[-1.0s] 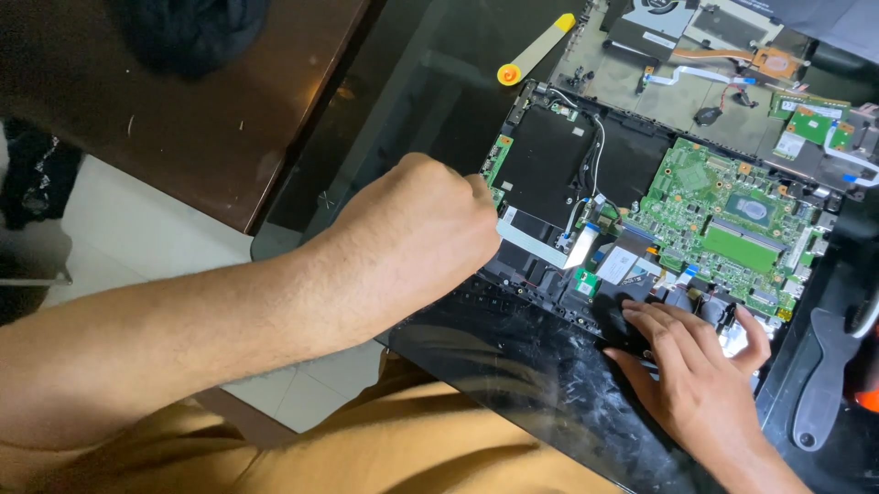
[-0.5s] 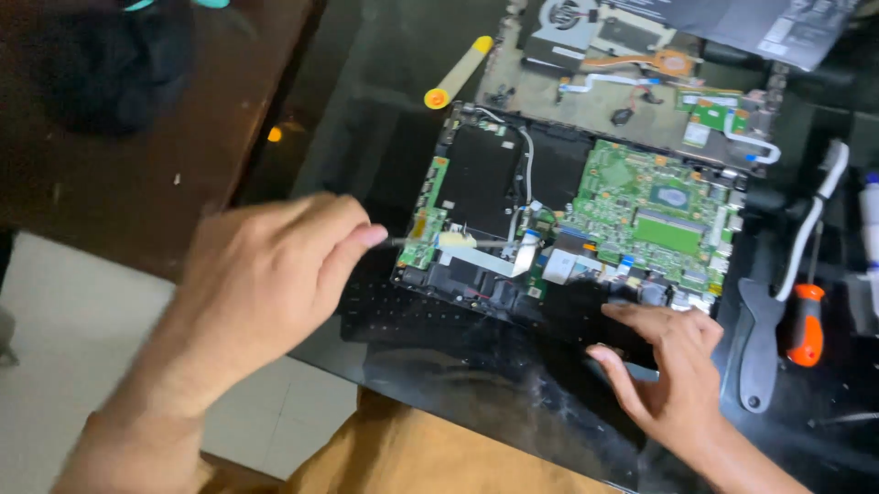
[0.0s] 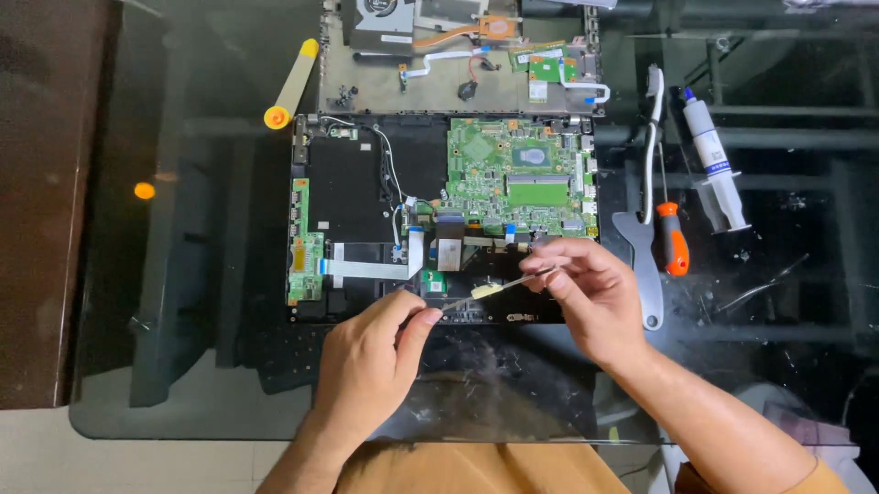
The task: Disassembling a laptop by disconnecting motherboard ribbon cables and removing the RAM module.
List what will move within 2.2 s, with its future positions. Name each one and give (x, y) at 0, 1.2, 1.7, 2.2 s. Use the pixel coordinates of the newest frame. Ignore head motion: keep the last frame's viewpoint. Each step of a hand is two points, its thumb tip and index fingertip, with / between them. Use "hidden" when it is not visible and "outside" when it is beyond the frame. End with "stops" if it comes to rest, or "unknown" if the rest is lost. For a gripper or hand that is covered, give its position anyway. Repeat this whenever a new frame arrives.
thin screwdriver with yellowish tape on its shaft: (486, 290) (490, 310) (427, 261) (402, 227)
left hand: (432, 316)/(423, 324) (454, 329)/(434, 335) (375, 287)/(369, 254) (363, 276)/(351, 255)
right hand: (549, 277)/(542, 252) (497, 312)/(501, 301) (522, 317)/(554, 301) (528, 315)/(566, 295)

